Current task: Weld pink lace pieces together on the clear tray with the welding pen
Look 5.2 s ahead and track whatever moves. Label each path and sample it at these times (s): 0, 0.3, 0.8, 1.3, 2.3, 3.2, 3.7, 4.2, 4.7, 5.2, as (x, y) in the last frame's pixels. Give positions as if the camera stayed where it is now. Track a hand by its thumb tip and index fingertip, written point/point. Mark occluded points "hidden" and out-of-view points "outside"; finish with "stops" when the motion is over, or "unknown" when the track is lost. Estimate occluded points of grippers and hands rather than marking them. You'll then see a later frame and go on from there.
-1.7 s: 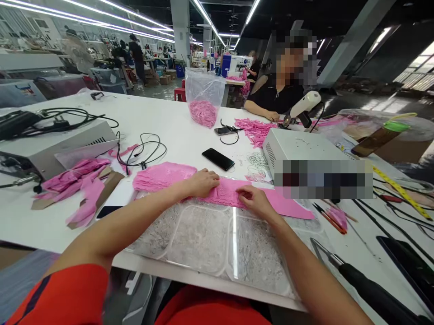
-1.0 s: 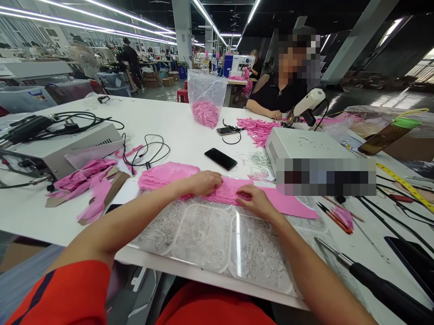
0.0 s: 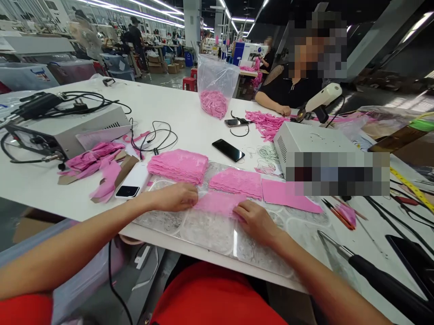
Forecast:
pink lace piece: (217, 203) (213, 215) stops
pink lace piece: hidden hidden hidden hidden (250, 169) (278, 228) (278, 228) (278, 228) (278, 228) hidden
plain pink fabric piece: (288, 196) (288, 196) (288, 196) (288, 196) (288, 196) (280, 191) (277, 190) (276, 190) (279, 226) (280, 235)
left hand: (192, 204)/(192, 209) (187, 201)/(189, 206) (212, 179)/(213, 184) (213, 176)/(215, 182) (250, 178)/(242, 181) (268, 193)/(268, 194) (268, 188)/(268, 193) (279, 185)/(275, 189) (267, 230)/(265, 235) (298, 228)/(298, 232)
right hand: (242, 215)/(234, 216) (231, 210)/(228, 208) (233, 186)/(229, 186) (232, 186)/(229, 186) (259, 161)/(259, 160) (313, 207)/(308, 207) (295, 200)/(291, 200) (299, 199)/(293, 198) (319, 244)/(309, 241) (330, 241)/(322, 233)

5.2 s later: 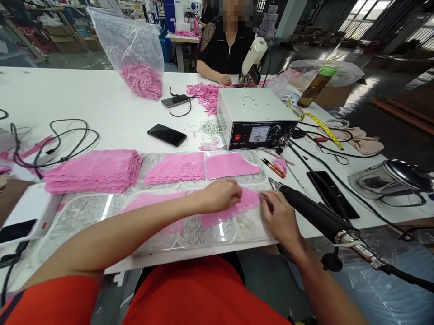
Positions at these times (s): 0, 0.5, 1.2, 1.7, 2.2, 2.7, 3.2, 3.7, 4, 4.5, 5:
plain pink fabric piece: (234, 206) (228, 208) (227, 208) (226, 207) (225, 206) (222, 200) (155, 215) (145, 218) (140, 218) (160, 197) (160, 197)
left hand: (236, 198)/(236, 202) (250, 190)/(251, 193) (251, 190)/(252, 194) (252, 188)/(255, 192) (251, 186)/(254, 191) (227, 177)/(226, 180) (148, 193)/(146, 194) (105, 224)/(110, 226) (98, 226)/(111, 226) (162, 225)/(174, 212) (201, 225)/(213, 212)
right hand: (263, 199)/(258, 194) (264, 198)/(259, 196) (263, 198)/(258, 195) (260, 199)/(257, 194) (259, 199)/(257, 194) (234, 210)/(238, 199) (194, 214)/(190, 218) (170, 229)/(160, 234) (168, 233)/(156, 236) (236, 202)/(229, 198) (262, 200)/(252, 193)

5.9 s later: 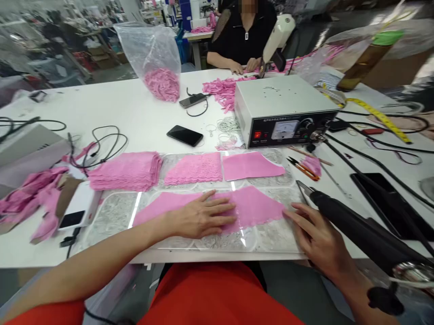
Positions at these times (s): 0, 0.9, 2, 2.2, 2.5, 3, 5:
black welding pen: (361, 228) (361, 228) (361, 228) (363, 228) (367, 228) outside (355, 247)
left hand: (220, 232)/(232, 221) (260, 222)/(274, 211) (264, 225)/(280, 211) (265, 224)/(281, 211) (264, 224)/(280, 213) (265, 225)/(280, 214) (209, 223)/(227, 223)
right hand: (294, 221)/(282, 212) (305, 227)/(288, 214) (307, 227)/(294, 215) unknown

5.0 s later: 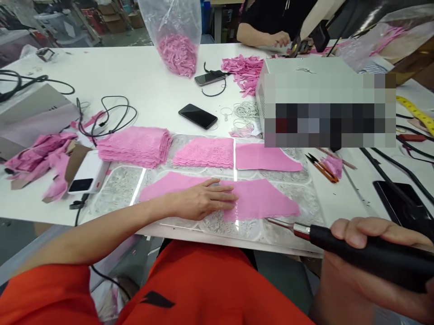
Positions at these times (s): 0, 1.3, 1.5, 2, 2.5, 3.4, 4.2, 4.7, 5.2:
black welding pen: (380, 257) (315, 249) (312, 248) (286, 239) (268, 233) (263, 230) (259, 223) (203, 210) (142, 200)
left hand: (216, 208)/(234, 210) (212, 214)/(231, 222) (212, 214)/(232, 220) (182, 212)/(197, 204) (184, 217)/(199, 204) (186, 221)/(200, 206) (171, 207)/(186, 196) (130, 203)/(153, 196) (130, 202)/(151, 199)
right hand: outside/(391, 246) (306, 250)/(284, 226) (302, 246)/(282, 227) (284, 244)/(264, 218) (260, 236)/(243, 212) (251, 234)/(237, 211) (252, 227)/(238, 209) (203, 215)/(191, 196) (132, 197)/(133, 186)

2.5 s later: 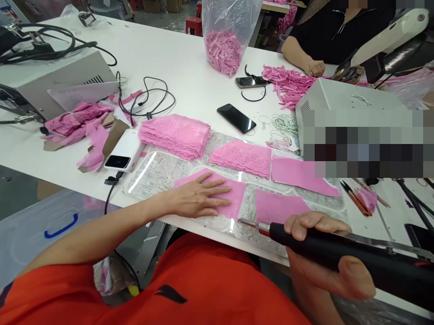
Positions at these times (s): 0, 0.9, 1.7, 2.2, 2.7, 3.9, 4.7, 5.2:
black welding pen: (346, 255) (340, 252) (330, 243) (265, 217) (217, 194) (214, 181) (230, 173) (253, 165)
left hand: (216, 215)/(231, 205) (218, 219)/(231, 206) (207, 202)/(221, 194) (160, 188)/(185, 186) (160, 187)/(182, 189) (154, 187)/(175, 191) (158, 185)/(177, 189) (192, 194)/(200, 187)
right hand: (347, 259)/(320, 228) (337, 254)/(311, 226) (332, 247)/(311, 224) (285, 224)/(265, 200) (209, 188)/(204, 176) (203, 176)/(200, 169) (217, 164)/(215, 157) (241, 156)/(240, 151)

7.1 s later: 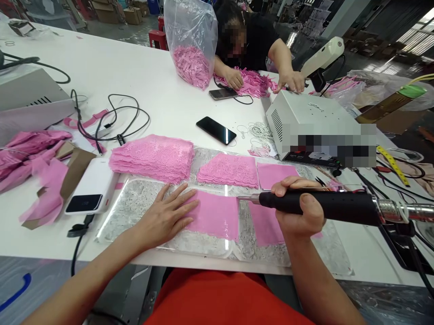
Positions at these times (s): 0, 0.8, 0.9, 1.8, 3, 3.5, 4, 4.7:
black welding pen: (320, 205) (309, 210) (305, 210) (276, 204) (234, 205) (235, 204) (230, 203) (215, 209)
left hand: (189, 216)/(200, 202) (190, 220)/(198, 204) (191, 220)/(198, 204) (191, 223)/(198, 205) (159, 245)/(170, 230) (158, 245)/(171, 230) (159, 245)/(170, 231) (155, 250)/(165, 237)
right hand: (301, 195)/(292, 190) (287, 200)/(280, 192) (286, 200)/(278, 193) (257, 194)/(252, 188) (216, 196)/(214, 190) (219, 195)/(216, 189) (215, 197)/(212, 192) (200, 204)/(195, 197)

